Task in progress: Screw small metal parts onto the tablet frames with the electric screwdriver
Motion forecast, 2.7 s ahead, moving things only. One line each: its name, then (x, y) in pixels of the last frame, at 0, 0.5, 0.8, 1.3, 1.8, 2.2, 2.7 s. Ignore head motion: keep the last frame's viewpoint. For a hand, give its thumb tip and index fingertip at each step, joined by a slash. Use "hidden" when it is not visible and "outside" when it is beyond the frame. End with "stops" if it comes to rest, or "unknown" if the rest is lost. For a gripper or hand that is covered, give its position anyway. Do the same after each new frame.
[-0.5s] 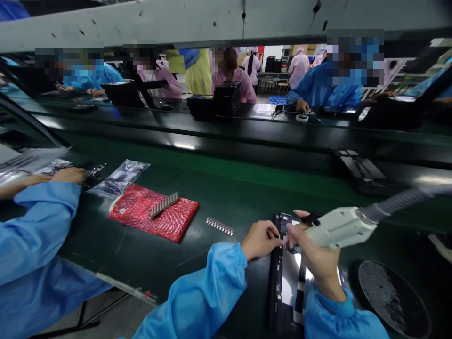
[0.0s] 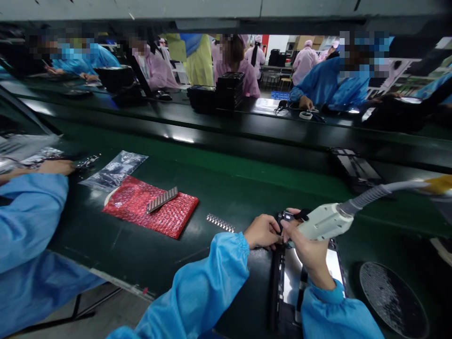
white electric screwdriver: (323, 223) (311, 227) outside outside outside outside (332, 217)
left hand: (284, 241)/(280, 237) (284, 239)/(277, 235) (288, 241)/(275, 231) (290, 241)/(273, 232) (292, 242)/(273, 233) (287, 242)/(274, 242) (300, 316)/(308, 306)
right hand: (283, 220)/(290, 212) (277, 222)/(281, 219) (377, 257)/(387, 255) (402, 269)/(413, 268) (396, 269)/(405, 267) (404, 271)/(415, 291) (292, 213)/(298, 207)

